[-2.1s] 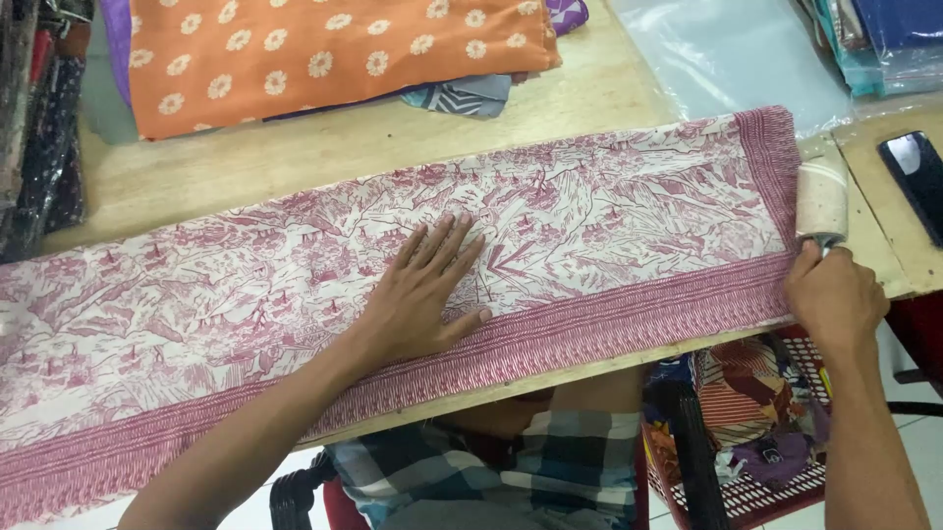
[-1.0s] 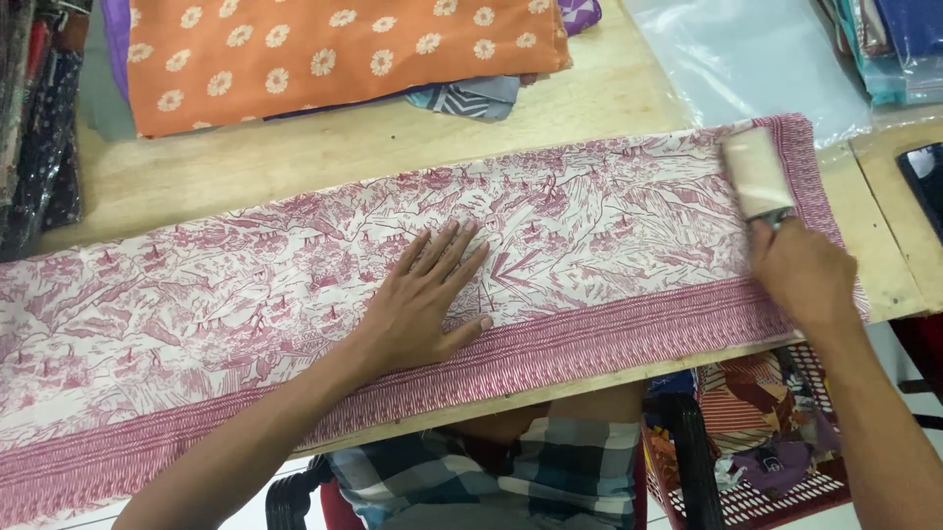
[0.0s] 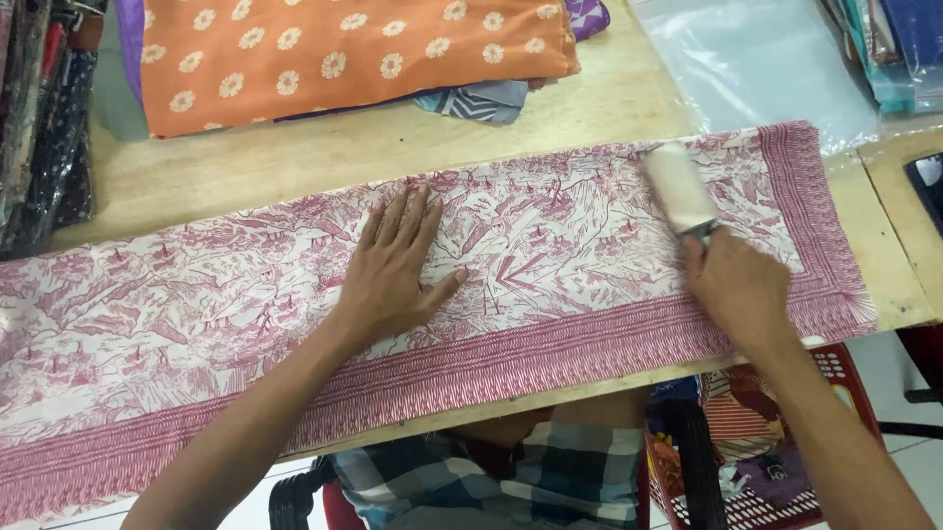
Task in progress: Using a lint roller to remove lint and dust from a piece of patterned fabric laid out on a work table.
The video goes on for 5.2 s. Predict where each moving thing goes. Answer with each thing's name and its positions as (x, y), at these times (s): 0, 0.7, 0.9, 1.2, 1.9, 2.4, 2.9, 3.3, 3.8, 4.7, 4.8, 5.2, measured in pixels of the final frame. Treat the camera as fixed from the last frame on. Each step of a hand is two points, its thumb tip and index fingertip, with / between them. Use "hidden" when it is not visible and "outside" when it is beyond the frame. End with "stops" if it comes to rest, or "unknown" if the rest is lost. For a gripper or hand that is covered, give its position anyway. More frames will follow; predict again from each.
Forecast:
white lint roller: (681, 191) (849, 157) (765, 155) (480, 209) (455, 195) (590, 161) (720, 145) (813, 144) (659, 163) (433, 228) (449, 226) (559, 186)
left hand: (466, 275)/(440, 198) (465, 273)/(441, 199) (457, 257)/(431, 198) (423, 235)/(407, 196) (428, 240)/(400, 192) (430, 238)/(401, 191) (435, 237)/(398, 181) (435, 237)/(398, 182) (431, 237)/(402, 191) (410, 243)/(395, 192) (417, 238)/(395, 193) (422, 236)/(399, 193)
right hand: (689, 236)/(709, 266) (837, 198)/(859, 223) (746, 206)/(749, 253) (487, 262)/(505, 278) (460, 252)/(485, 268) (586, 215)/(609, 234) (716, 186)/(735, 218) (803, 187)/(826, 211) (646, 223)/(658, 256) (441, 283)/(468, 297) (454, 279)/(478, 296) (554, 245)/(580, 260)

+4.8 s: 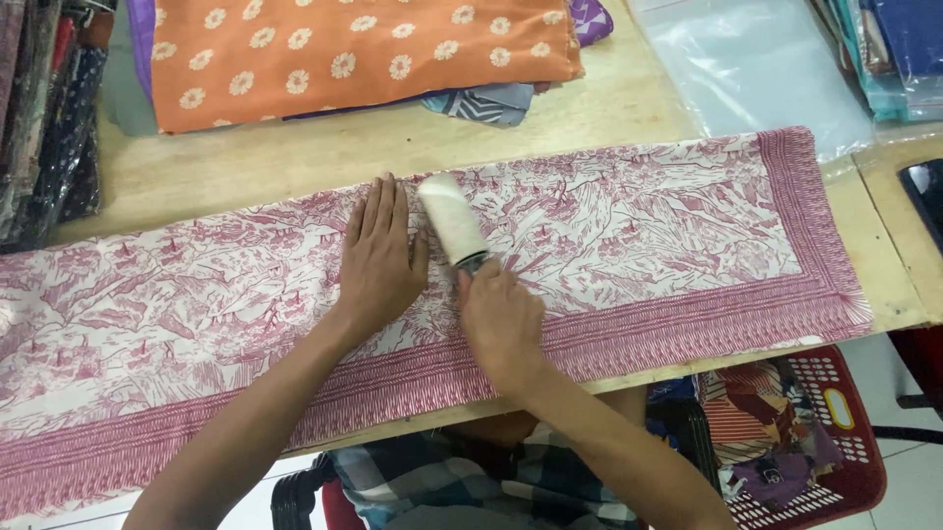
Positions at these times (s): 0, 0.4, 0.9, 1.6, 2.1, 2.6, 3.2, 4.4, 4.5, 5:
white lint roller: (455, 224) (564, 187) (703, 163) (809, 159) (640, 172) (445, 230) (576, 190) (826, 163) (803, 157) (459, 230)
right hand: (460, 276)/(483, 294) (559, 244)/(584, 260) (703, 208)/(714, 241) (798, 199)/(817, 224) (627, 230)/(641, 261) (452, 285)/(480, 295) (567, 248)/(595, 264) (808, 201)/(825, 229) (781, 202)/(789, 235) (463, 284)/(491, 297)

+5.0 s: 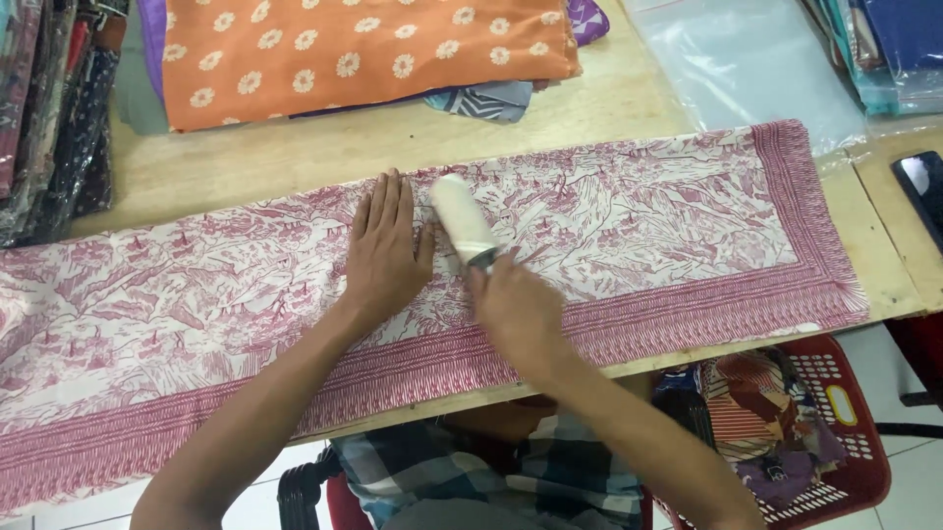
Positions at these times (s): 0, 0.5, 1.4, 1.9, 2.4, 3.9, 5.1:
white lint roller: (464, 222) (467, 218) (526, 198) (593, 185) (720, 170) (480, 249) (588, 212)
left hand: (432, 227)/(410, 186) (448, 234)/(426, 177) (466, 253)/(449, 194) (465, 250)/(449, 193) (464, 251)/(447, 188) (459, 256)/(448, 194) (465, 250)/(448, 194)
right hand: (469, 274)/(495, 288) (474, 272)/(500, 285) (524, 251)/(549, 267) (586, 239)/(610, 256) (715, 212)/(727, 243) (486, 300)/(514, 315) (588, 269)/(612, 285)

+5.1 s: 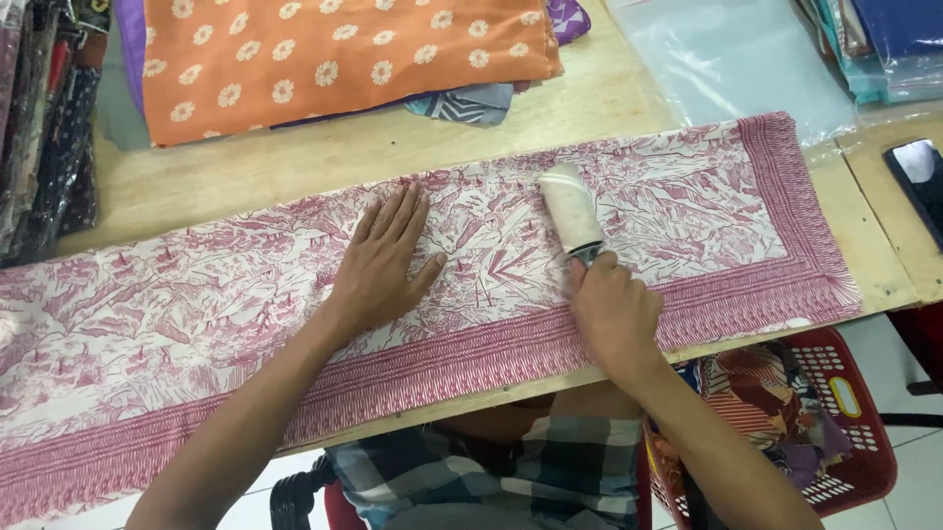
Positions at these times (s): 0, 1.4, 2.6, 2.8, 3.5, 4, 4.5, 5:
white lint roller: (572, 212) (747, 181) (475, 262) (502, 250) (621, 204) (760, 192) (798, 195) (490, 290)
left hand: (448, 255)/(429, 199) (430, 288)/(438, 263) (530, 400)/(526, 395) (561, 415)/(548, 379) (590, 368)/(586, 348) (576, 514)/(598, 473) (481, 292)/(456, 226) (447, 258)/(443, 212)
right hand: (574, 269)/(599, 285) (742, 225)/(741, 266) (484, 314)/(514, 326) (507, 305)/(539, 313) (612, 262)/(634, 278) (751, 233)/(756, 274) (784, 236)/(787, 278) (506, 342)/(526, 351)

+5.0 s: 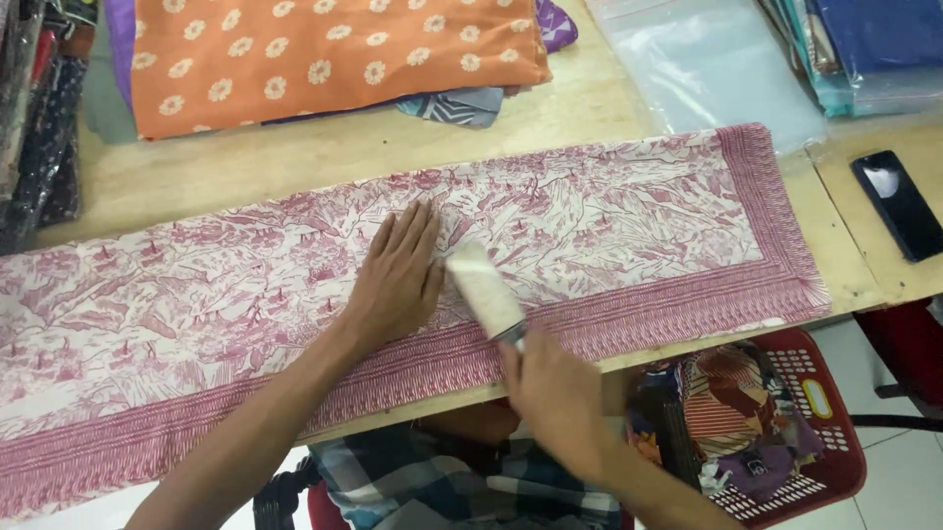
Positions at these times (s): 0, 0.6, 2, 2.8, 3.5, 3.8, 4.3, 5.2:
white lint roller: (486, 291) (493, 290) (756, 222) (489, 291) (661, 238) (741, 233) (801, 238) (534, 318)
left hand: (445, 260)/(440, 214) (446, 267)/(443, 212) (453, 272)/(445, 215) (481, 336)/(453, 227) (489, 337)/(482, 251) (484, 335)/(481, 243) (482, 334)/(480, 247) (495, 362)/(496, 261)
right hand: (502, 342)/(521, 352) (503, 340)/(529, 346) (740, 264)/(741, 302) (497, 345)/(525, 359) (653, 291)/(679, 310) (733, 276)/(743, 311) (790, 275)/(795, 316) (539, 369)/(563, 385)

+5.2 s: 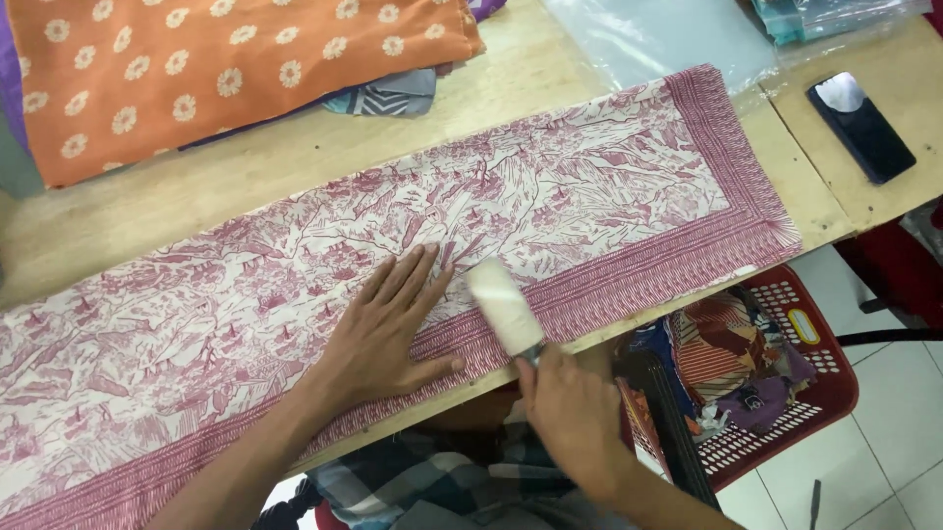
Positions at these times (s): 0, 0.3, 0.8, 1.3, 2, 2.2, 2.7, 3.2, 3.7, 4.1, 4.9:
white lint roller: (505, 309) (605, 261) (773, 221) (657, 266) (638, 270) (705, 241) (731, 238) (591, 288) (772, 217) (654, 241) (518, 304)
left hand: (466, 369)/(451, 263) (466, 364)/(452, 263) (467, 360)/(455, 262) (467, 366)/(454, 273) (468, 358)/(455, 259) (467, 358)/(456, 261) (467, 362)/(457, 264) (469, 358)/(456, 260) (466, 359)/(454, 260) (456, 387)/(448, 274) (437, 402)/(414, 263)
right hand: (518, 361)/(545, 372) (616, 314)/(633, 334) (769, 267)/(791, 294) (655, 331)/(677, 329) (654, 321)/(668, 328) (717, 295)/(736, 304) (732, 300)/(742, 315) (609, 346)/(627, 344) (772, 264)/(784, 286) (648, 309)/(659, 319) (531, 364)/(548, 362)

